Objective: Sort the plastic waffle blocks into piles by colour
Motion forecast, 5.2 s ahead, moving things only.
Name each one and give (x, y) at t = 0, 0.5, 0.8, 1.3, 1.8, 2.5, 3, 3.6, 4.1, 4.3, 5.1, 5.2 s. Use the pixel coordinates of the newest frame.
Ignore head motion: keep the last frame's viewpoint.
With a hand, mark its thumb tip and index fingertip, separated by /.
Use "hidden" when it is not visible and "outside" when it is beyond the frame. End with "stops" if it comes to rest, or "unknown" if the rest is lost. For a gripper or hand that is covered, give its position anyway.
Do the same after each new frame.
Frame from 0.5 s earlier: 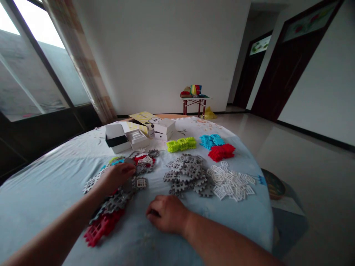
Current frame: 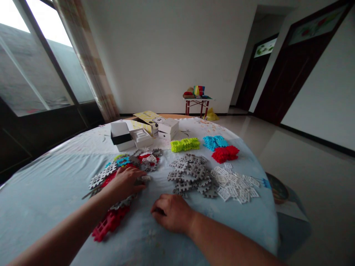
small white lattice tile: (145, 178) (153, 180) (154, 181) (154, 182) (154, 182) (152, 179) (187, 180) hidden hidden hidden hidden hidden
grey square waffle block: (144, 180) (154, 181) (155, 181) (157, 170) hidden hidden hidden hidden hidden hidden hidden hidden
left hand: (144, 186)/(147, 176) (152, 175)/(153, 173) (153, 186)/(155, 171) (157, 177)/(157, 167) (178, 160)/(174, 150) (154, 184)/(154, 180) (189, 176)/(182, 182) (187, 163)/(184, 158) (146, 170)/(147, 161) (144, 169)/(148, 161) (174, 154)/(172, 152) (171, 153)/(169, 151)

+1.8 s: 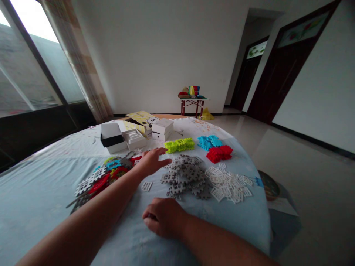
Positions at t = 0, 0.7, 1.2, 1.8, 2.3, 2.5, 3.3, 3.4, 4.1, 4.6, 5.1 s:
small white lattice tile: (147, 186) (144, 183) (180, 183) hidden hidden hidden hidden hidden hidden hidden hidden
left hand: (171, 162)/(167, 152) (147, 187)/(147, 183) (183, 178)/(176, 184) (181, 164)/(178, 159) (138, 173)/(140, 163) (137, 172)/(141, 164) (167, 156)/(166, 154) (164, 155)/(162, 152) (149, 173)/(141, 170) (149, 170)/(146, 164) (163, 160)/(162, 156)

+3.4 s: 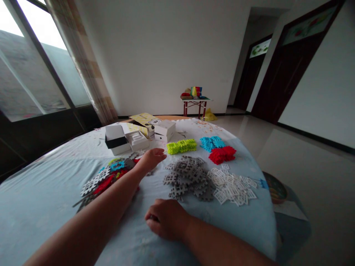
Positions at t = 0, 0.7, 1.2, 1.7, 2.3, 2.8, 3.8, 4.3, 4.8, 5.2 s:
small white lattice tile: hidden hidden hidden hidden hidden (132, 159) (166, 157) (218, 165) hidden hidden
left hand: (166, 156)/(164, 153) (151, 173)/(144, 171) (151, 171)/(149, 165) (165, 161)/(164, 157) (142, 167)/(149, 163) (132, 168)/(133, 169) (164, 160)/(160, 164) (219, 169)/(218, 164) (208, 160)/(206, 156) (147, 155)/(147, 156)

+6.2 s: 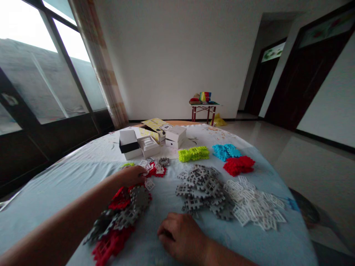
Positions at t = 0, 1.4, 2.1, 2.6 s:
small white lattice tile: hidden (135, 165) (226, 178) hidden
left hand: (145, 179)/(147, 176) (141, 160)/(140, 162) (229, 173)/(226, 178) (209, 164)/(206, 162)
right hand: (163, 239)/(159, 239) (164, 239)/(159, 239) (161, 238)/(159, 232) (163, 238)/(159, 234)

